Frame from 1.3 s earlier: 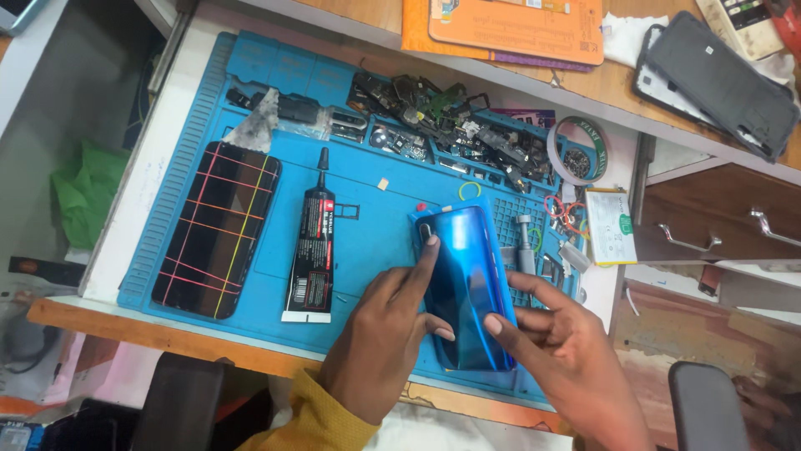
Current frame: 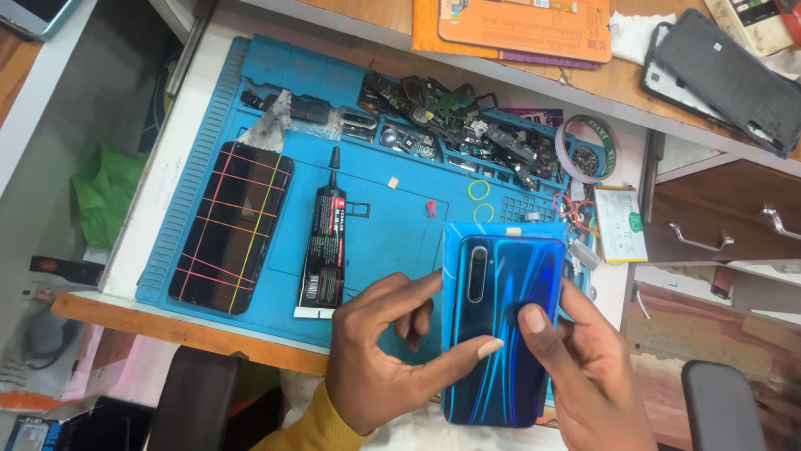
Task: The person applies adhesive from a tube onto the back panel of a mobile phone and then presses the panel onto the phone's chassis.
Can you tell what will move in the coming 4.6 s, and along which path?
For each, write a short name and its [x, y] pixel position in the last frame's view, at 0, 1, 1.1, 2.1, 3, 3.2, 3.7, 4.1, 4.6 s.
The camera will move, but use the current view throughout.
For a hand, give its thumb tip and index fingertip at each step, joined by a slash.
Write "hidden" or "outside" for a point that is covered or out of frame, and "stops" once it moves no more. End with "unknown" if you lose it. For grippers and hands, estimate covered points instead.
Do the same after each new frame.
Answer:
blue phone with glossy back panel and protective film: [501, 328] [513, 394] [521, 410] outside [549, 352] [549, 349] [561, 342] [576, 336] [575, 338]
left hand: [484, 346]/[447, 274] [496, 410]/[516, 336] [507, 432]/[527, 353] [560, 435]/[540, 444] [573, 325]/[553, 262] [545, 292]/[555, 285] [556, 282]/[564, 246] [536, 271]/[555, 229] [558, 293]/[561, 218]
right hand: [531, 314]/[516, 270] [574, 354]/[535, 306] [583, 369]/[543, 312] [597, 422]/[566, 358] [590, 292]/[551, 249] [598, 289]/[554, 247] [562, 277]/[542, 229] [575, 266]/[541, 227] [566, 271]/[546, 229]

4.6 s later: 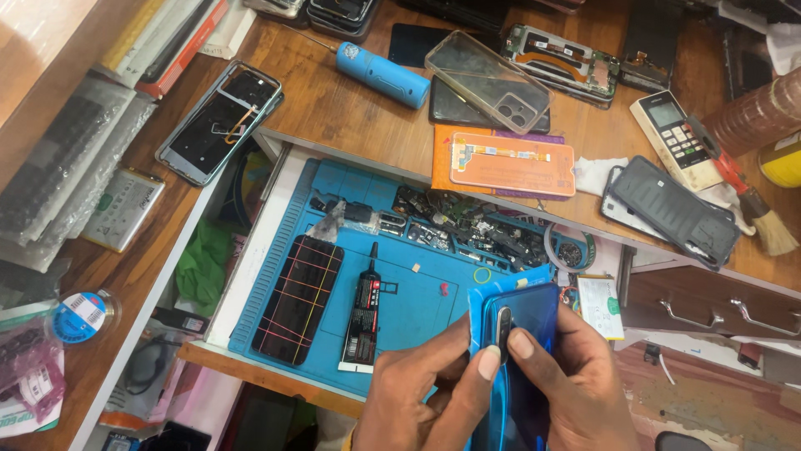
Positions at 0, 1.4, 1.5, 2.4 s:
blue phone with glossy back panel and protective film: [516, 386] [484, 382] [483, 382] [500, 374]
left hand: [488, 355]/[499, 307] [436, 358]/[460, 309] [436, 360]/[460, 309] [489, 367]/[477, 298]
right hand: [519, 338]/[512, 305] [513, 388]/[521, 321] [517, 389]/[522, 320] [535, 341]/[506, 297]

